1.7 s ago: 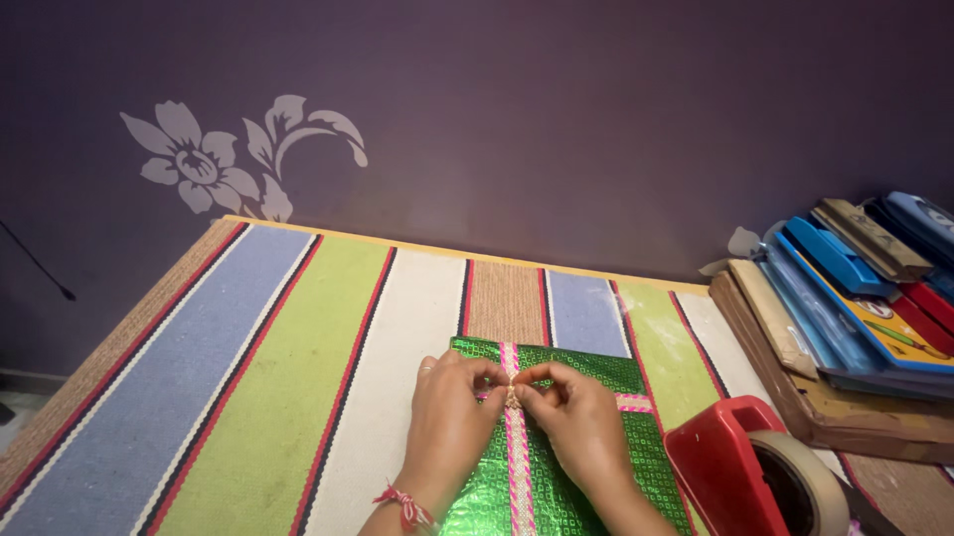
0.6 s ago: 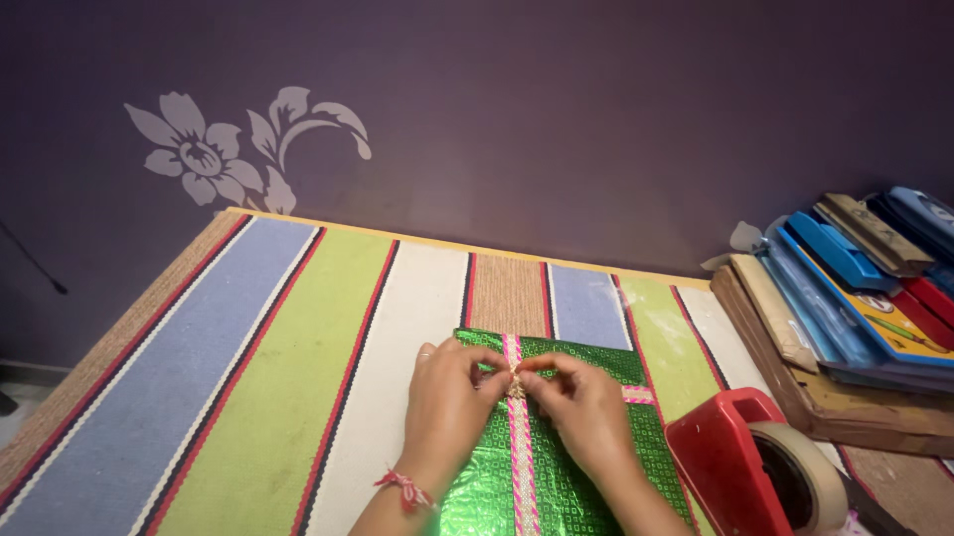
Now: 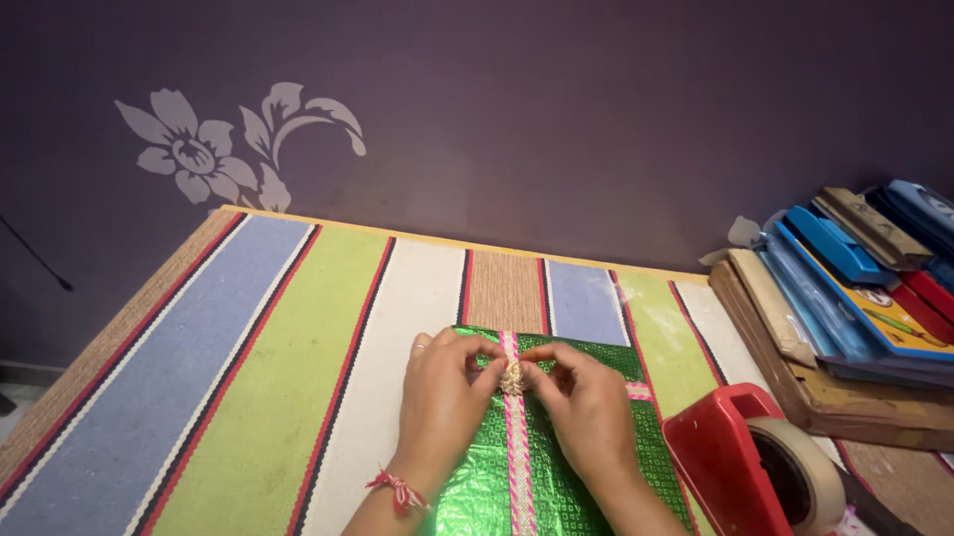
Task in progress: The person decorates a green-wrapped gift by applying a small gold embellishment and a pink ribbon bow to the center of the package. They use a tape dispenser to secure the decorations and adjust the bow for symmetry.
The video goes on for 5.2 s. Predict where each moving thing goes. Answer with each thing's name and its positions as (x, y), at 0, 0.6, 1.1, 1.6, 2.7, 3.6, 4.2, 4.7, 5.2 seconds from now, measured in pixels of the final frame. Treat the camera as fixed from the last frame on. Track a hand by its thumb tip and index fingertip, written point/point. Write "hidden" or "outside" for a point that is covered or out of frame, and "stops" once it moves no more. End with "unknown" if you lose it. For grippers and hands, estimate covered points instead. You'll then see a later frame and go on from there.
pink ribbon bow: hidden hidden outside outside outside outside outside (689, 502) (705, 507)
left hand: (502, 366)/(496, 360) (504, 381)/(498, 369) (496, 340)/(490, 337) (528, 377)/(526, 373) outside outside outside (679, 497)/(670, 492) (690, 503)/(680, 505)
right hand: (526, 371)/(529, 361) (516, 386)/(524, 381) (614, 353)/(614, 341) (874, 469)/(881, 452) outside outside outside/(750, 530) outside/(811, 521) outside/(774, 532)

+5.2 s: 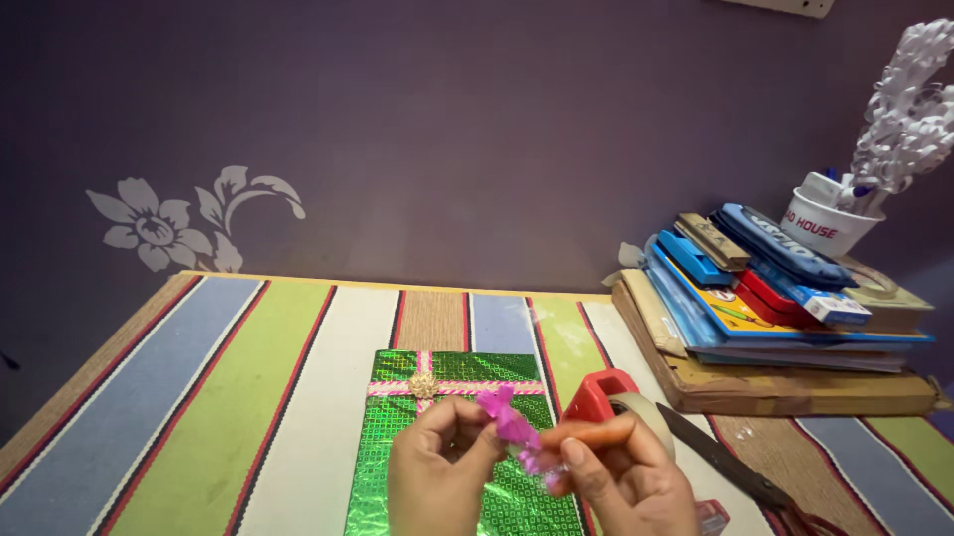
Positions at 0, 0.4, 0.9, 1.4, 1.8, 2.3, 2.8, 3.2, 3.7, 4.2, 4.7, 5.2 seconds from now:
pink ribbon bow: (510, 420) (527, 426) (537, 439) (521, 445) (515, 431) (534, 454) (521, 455) (554, 466) (593, 502) (612, 497) (637, 490) (629, 460)
left hand: (506, 423)/(501, 426) (514, 439)/(504, 435) (536, 459)/(540, 453) (504, 432)/(510, 434) (490, 426)/(497, 426) (520, 447)/(523, 440) (514, 441)/(518, 430) (544, 451)/(544, 443) (579, 496)/(586, 481) (609, 507)/(605, 462) (587, 485)/(584, 486) (522, 439)/(529, 439)
right hand: (571, 447)/(570, 439) (539, 451)/(550, 432) (550, 464)/(561, 452) (544, 484)/(557, 472) (599, 463)/(609, 465) (565, 457)/(560, 432) (561, 484)/(570, 474) (706, 475)/(706, 472) (709, 501)/(711, 501) (615, 511)/(606, 474) (653, 468)/(647, 457) (647, 452)/(643, 443)

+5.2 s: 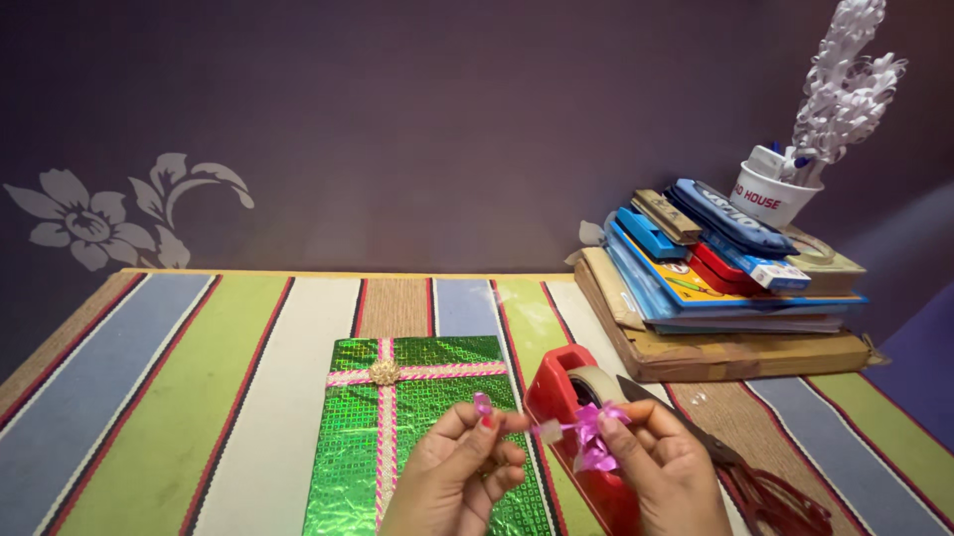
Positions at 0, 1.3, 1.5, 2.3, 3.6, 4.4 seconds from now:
pink ribbon bow: (593, 435) (593, 469) (596, 467) (595, 480) (611, 463) (633, 530)
left hand: (485, 422)/(493, 421) (530, 464)/(536, 463) (532, 465)/(531, 464) (541, 475)/(533, 474) (559, 516)/(548, 464) (636, 533)/(626, 519)
right hand: (610, 426)/(606, 417) (567, 477)/(563, 453) (570, 471)/(570, 455) (564, 469)/(566, 458) (698, 451)/(676, 452) (666, 455)/(650, 457)

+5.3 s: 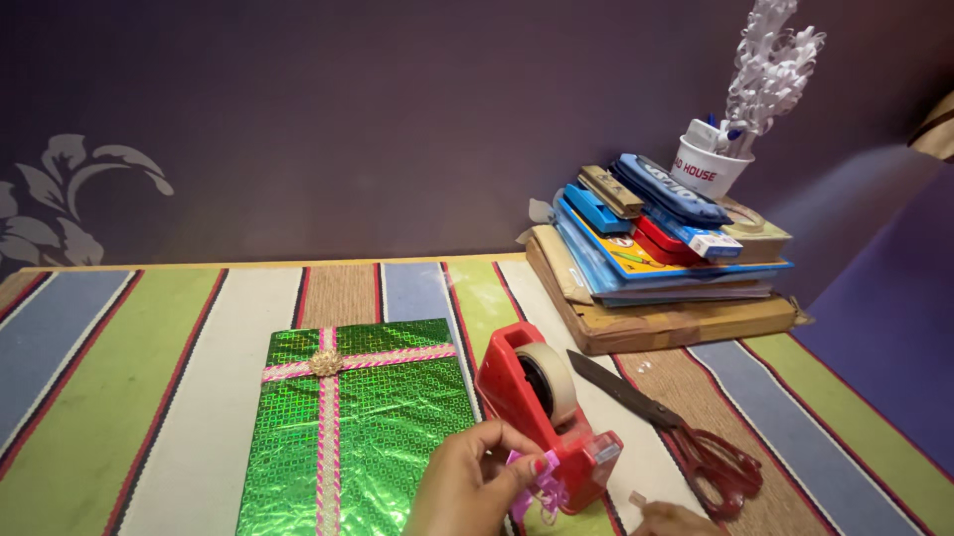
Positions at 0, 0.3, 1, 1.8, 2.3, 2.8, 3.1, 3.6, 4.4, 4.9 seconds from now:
pink ribbon bow: (540, 484) (550, 475) (532, 442) (579, 409) (552, 409) (535, 421) (537, 421) (534, 425) (533, 429) (562, 431)
piece of clear tape: hidden hidden hidden hidden hidden hidden hidden (589, 434) (610, 441) (609, 452)
left hand: (536, 465)/(536, 461) (533, 460)/(534, 444) (506, 440)/(507, 428) (466, 423)/(466, 416) (536, 430)/(537, 395) (515, 418)/(520, 408) (514, 418)/(519, 406) (510, 422)/(514, 410) (511, 426)/(514, 414) (544, 429)/(552, 424)
right hand: (634, 520)/(638, 505) (626, 458)/(619, 448) (548, 450)/(542, 439) (596, 414)/(585, 398) (555, 435)/(554, 416) (607, 416)/(605, 410) (610, 425)/(614, 423) (602, 427)/(608, 439) (626, 425)/(642, 418) (631, 442)/(656, 440)

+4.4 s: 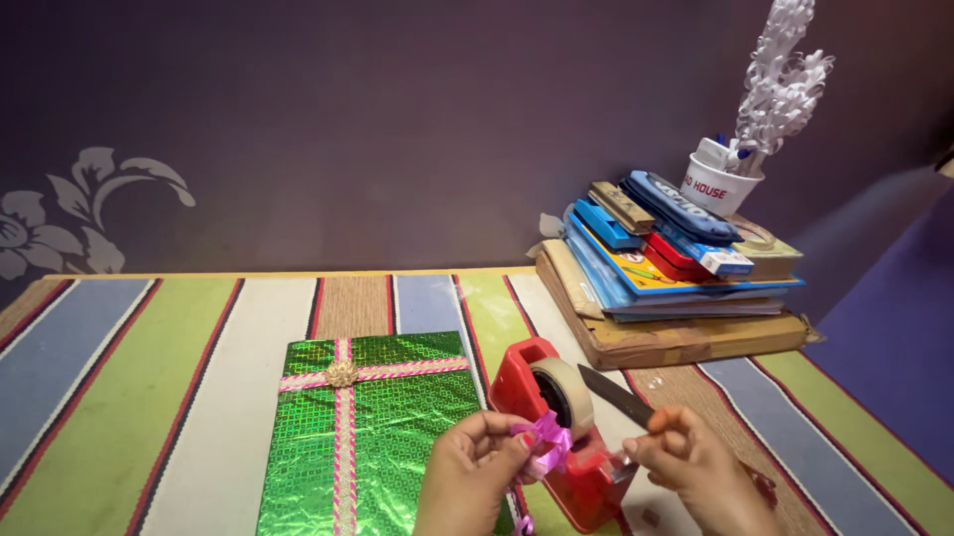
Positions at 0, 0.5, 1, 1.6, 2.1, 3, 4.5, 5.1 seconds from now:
pink ribbon bow: (546, 444) (574, 447) (584, 449) (581, 451) (581, 452) (552, 466) (546, 472) (540, 475)
piece of clear tape: (620, 457) (619, 468) (622, 474) (624, 478) (622, 478) (609, 481) hidden hidden
left hand: (523, 440)/(526, 428) (556, 444)/(563, 439) (562, 444)/(565, 441) (560, 445)/(565, 443) (560, 447)/(563, 444) (532, 458)/(531, 450) (525, 470)/(519, 456) (522, 471)/(511, 443)
right hand: (637, 441)/(653, 435) (641, 459)/(667, 457) (640, 476)/(664, 476) (647, 482)/(665, 478) (644, 488)/(660, 499) (629, 497)/(663, 484) (577, 496)/(577, 477) (573, 488)/(575, 459)

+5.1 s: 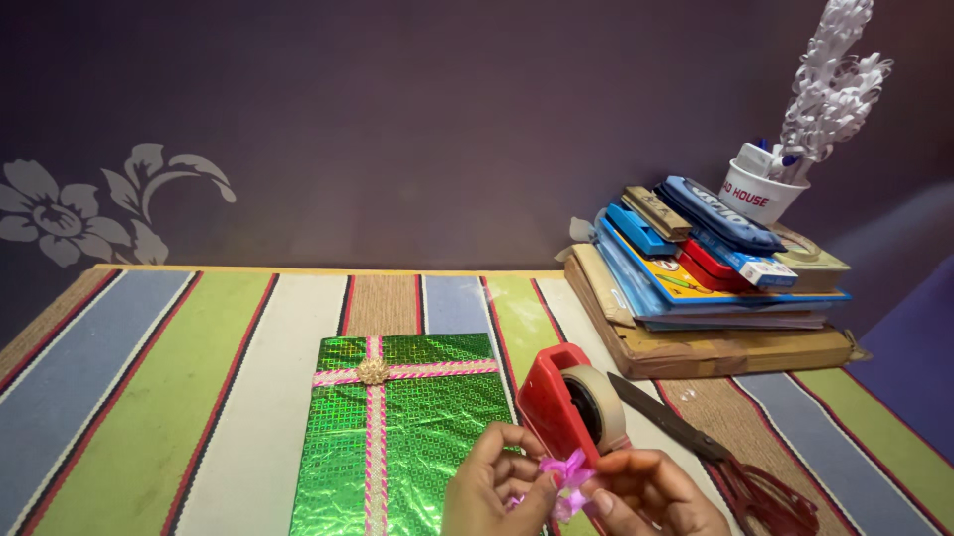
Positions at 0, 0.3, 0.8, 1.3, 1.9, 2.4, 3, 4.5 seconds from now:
pink ribbon bow: (566, 482) (569, 488) (570, 492) (570, 492) (573, 493) (570, 493) (575, 489) (587, 494)
left hand: (549, 477)/(539, 449) (552, 477)/(537, 449) (557, 480)/(539, 451) (561, 487)/(543, 461) (559, 481)/(549, 460) (559, 491)/(542, 457) (552, 481)/(531, 452) (571, 488)/(566, 465)
right hand: (600, 497)/(603, 468) (615, 497)/(629, 464) (601, 497)/(596, 473) (601, 492)/(589, 477) (595, 499)/(597, 482) (592, 511)/(587, 488) (627, 494)/(655, 475) (601, 498)/(617, 493)

